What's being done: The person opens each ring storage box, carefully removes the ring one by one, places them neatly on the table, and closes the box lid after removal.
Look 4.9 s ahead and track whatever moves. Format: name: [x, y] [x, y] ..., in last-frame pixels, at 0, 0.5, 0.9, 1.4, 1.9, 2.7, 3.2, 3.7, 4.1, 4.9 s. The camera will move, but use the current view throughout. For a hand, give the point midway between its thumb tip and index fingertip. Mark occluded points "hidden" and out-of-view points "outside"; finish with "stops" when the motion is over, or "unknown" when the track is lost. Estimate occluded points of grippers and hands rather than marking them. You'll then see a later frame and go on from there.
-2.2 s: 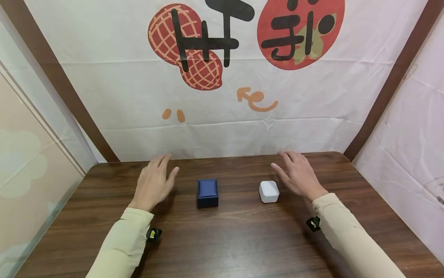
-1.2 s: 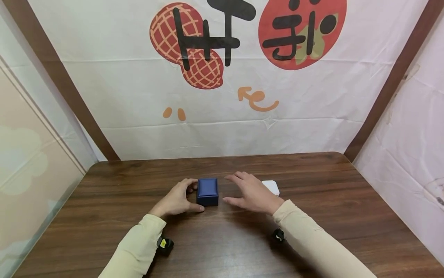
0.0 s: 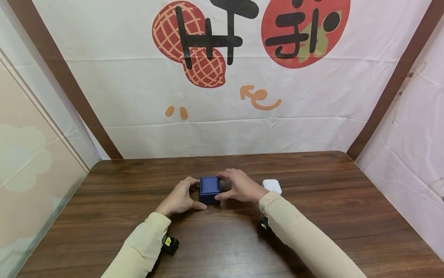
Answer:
right hand: [206, 187] [207, 182] [207, 177] [207, 173] [208, 174] [212, 186] [204, 194] stops

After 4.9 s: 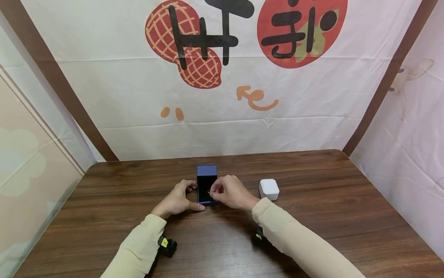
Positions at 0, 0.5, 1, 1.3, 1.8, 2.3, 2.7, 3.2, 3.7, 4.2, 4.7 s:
gold ring: [209, 192] [210, 210] [209, 220] stops
right hand: [202, 195] [202, 210] [204, 221] [205, 223] [203, 225] [207, 205] [209, 181] [207, 173] [204, 176] [204, 178] [204, 181]

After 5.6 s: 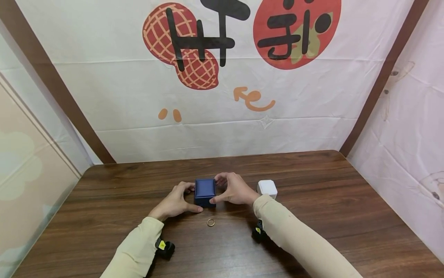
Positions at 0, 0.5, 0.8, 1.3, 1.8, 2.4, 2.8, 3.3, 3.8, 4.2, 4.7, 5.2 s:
left hand: [191, 197] [190, 197] [190, 196] [190, 185] [222, 179] [251, 187] [255, 188] [257, 191] [256, 189] [255, 182] [252, 178] [251, 190]
right hand: [203, 191] [204, 190] [212, 185] [238, 177] [261, 183] [263, 191] stops

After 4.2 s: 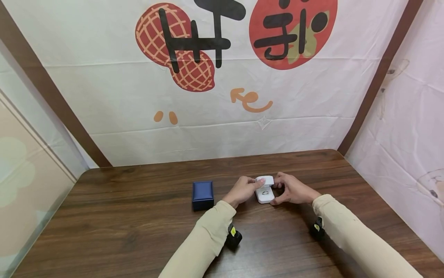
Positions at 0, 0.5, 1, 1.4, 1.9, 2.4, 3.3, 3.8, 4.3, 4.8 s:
thin metal ring: [265, 193] [265, 193] [265, 193] [265, 193] [266, 192] [266, 192] [265, 194] [270, 207] [271, 214] [270, 215]
left hand: [254, 183] [250, 180] [249, 192] [254, 194] [256, 193] [256, 193] [256, 193] [259, 203] [262, 213] [262, 214]

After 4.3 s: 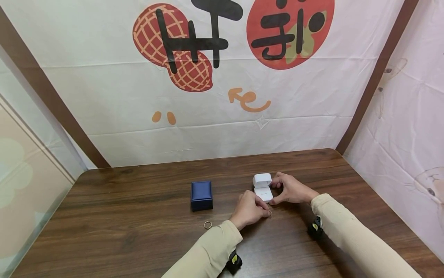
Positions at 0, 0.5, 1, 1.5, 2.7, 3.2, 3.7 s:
left hand: [261, 212] [260, 213] [259, 208] [250, 192] [250, 180] [250, 185] [251, 187]

